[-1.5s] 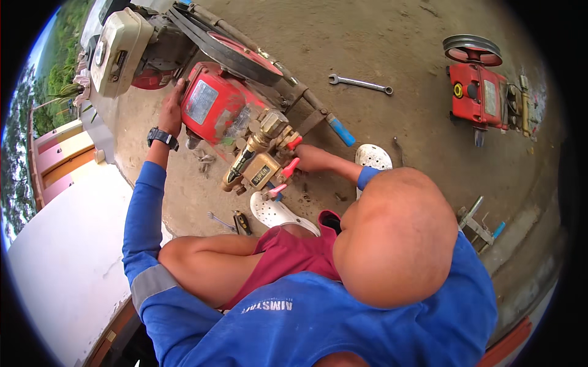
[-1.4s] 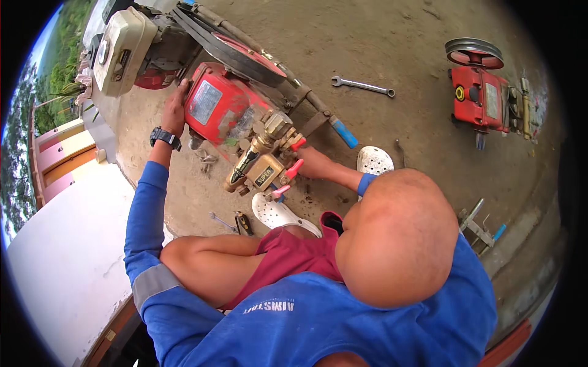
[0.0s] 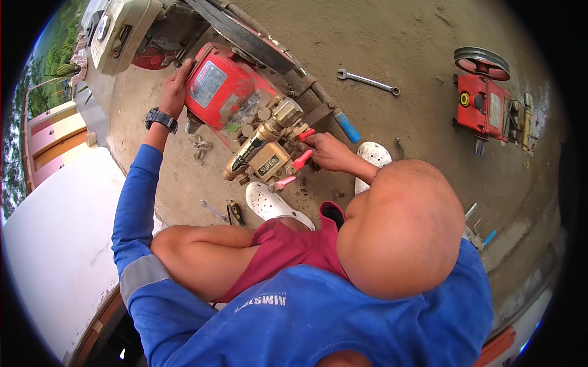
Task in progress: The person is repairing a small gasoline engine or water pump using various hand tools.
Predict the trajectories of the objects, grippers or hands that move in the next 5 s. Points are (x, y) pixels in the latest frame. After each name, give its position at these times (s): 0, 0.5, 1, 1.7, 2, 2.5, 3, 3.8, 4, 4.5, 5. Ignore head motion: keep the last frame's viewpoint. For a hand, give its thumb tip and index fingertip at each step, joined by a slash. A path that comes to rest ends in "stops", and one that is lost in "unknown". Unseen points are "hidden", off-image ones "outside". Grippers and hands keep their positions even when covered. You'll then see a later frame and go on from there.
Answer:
red pump with brass head and belt pulley: (237, 108) (237, 108) (241, 109) (234, 108) (239, 102) (236, 107) (242, 105) (243, 106) (242, 106) (248, 94) (236, 104)
left hand: (187, 63)/(196, 62) (184, 67)/(191, 65) (186, 67)/(193, 60) (185, 70)/(191, 63) (194, 62)/(199, 56) (176, 78)/(197, 78) (181, 71)/(200, 74) (183, 68)/(205, 66) (182, 77)/(195, 71) (189, 70)/(200, 69) (174, 71)/(189, 69)
right hand: (301, 144)/(306, 149) (301, 146)/(306, 145) (291, 156)/(296, 158) (304, 144)/(309, 144) (292, 156)/(290, 154) (307, 144)/(314, 140) (305, 94)/(293, 80) (312, 101)/(303, 83) (316, 141)/(318, 140) (302, 148)/(304, 145) (324, 136)/(328, 137)

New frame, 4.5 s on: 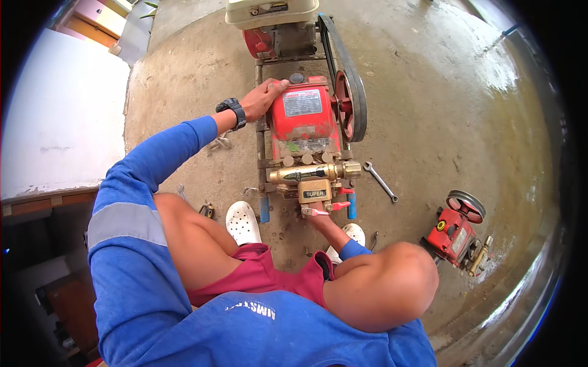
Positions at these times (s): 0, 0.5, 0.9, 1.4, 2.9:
left hand: (284, 79)/(281, 84) (274, 69)/(274, 77) (269, 64)/(267, 59) (249, 88)/(250, 88) (235, 61)/(230, 60)
right hand: (299, 200)/(299, 198) (330, 200)/(330, 203) (366, 180)/(369, 171) (408, 120)/(410, 121) (290, 61)/(295, 63)

